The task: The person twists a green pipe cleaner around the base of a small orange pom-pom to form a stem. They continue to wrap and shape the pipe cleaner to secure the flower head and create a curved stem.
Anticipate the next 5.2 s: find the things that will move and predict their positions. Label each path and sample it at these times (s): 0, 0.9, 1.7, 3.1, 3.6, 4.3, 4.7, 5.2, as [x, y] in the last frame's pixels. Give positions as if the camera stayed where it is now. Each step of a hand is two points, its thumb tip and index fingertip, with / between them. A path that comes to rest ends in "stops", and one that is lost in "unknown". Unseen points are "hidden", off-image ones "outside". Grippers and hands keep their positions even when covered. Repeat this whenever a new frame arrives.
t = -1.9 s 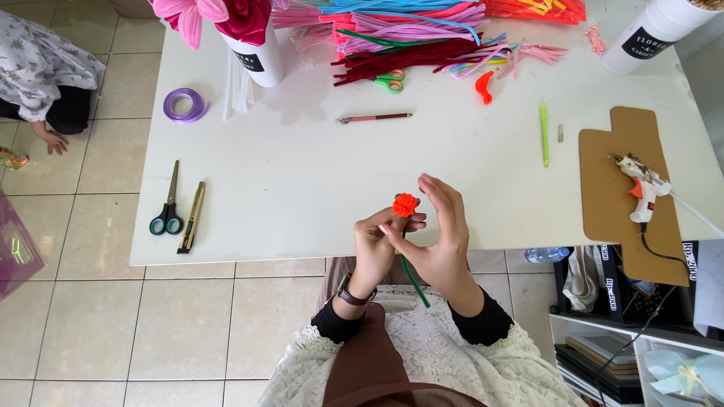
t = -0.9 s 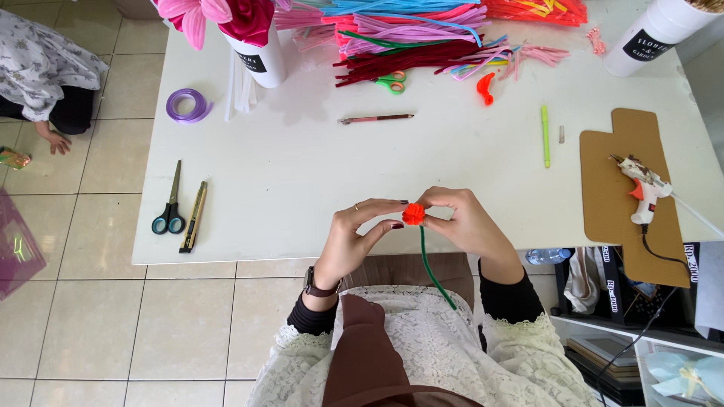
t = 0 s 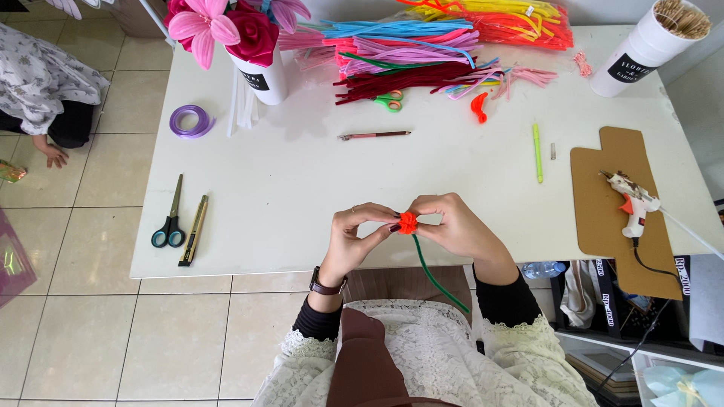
orange pom-pom flower with green pipe cleaner stem: [407, 224] [402, 229] [417, 186] [397, 163] [398, 167] [412, 195] [414, 199] [417, 204]
left hand: [397, 227]/[399, 220] [393, 240]/[396, 221] [403, 195]/[407, 181] [394, 172]/[395, 152] [392, 174]/[392, 160] [400, 209]/[399, 179] [409, 211]/[408, 188] [414, 214]/[411, 196]
right hand: [404, 230]/[399, 227] [400, 234]/[398, 233] [417, 191]/[420, 193] [402, 179]/[394, 164] [403, 173]/[400, 156] [418, 201]/[417, 186] [415, 207]/[420, 193] [420, 212]/[425, 201]

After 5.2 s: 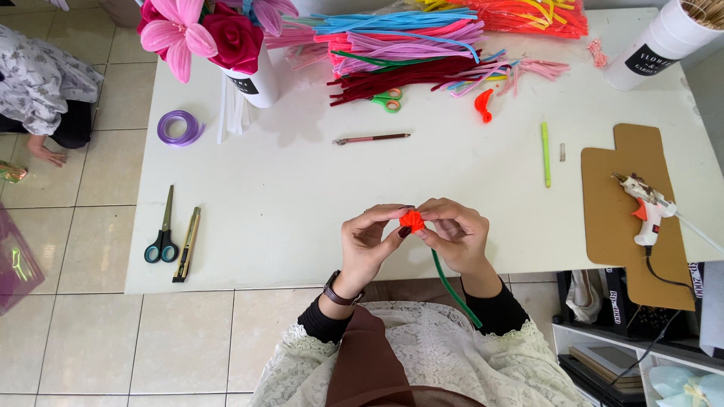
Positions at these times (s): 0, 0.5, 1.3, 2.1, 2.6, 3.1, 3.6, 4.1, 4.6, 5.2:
left hand: [409, 231]/[405, 212] [398, 228]/[401, 209] [405, 240]/[406, 224] [405, 236]/[403, 215] [404, 231]/[403, 210] [403, 232]/[396, 220] [397, 233]/[396, 220] [394, 232]/[396, 225] [399, 231]/[396, 203] [398, 222]/[395, 195]

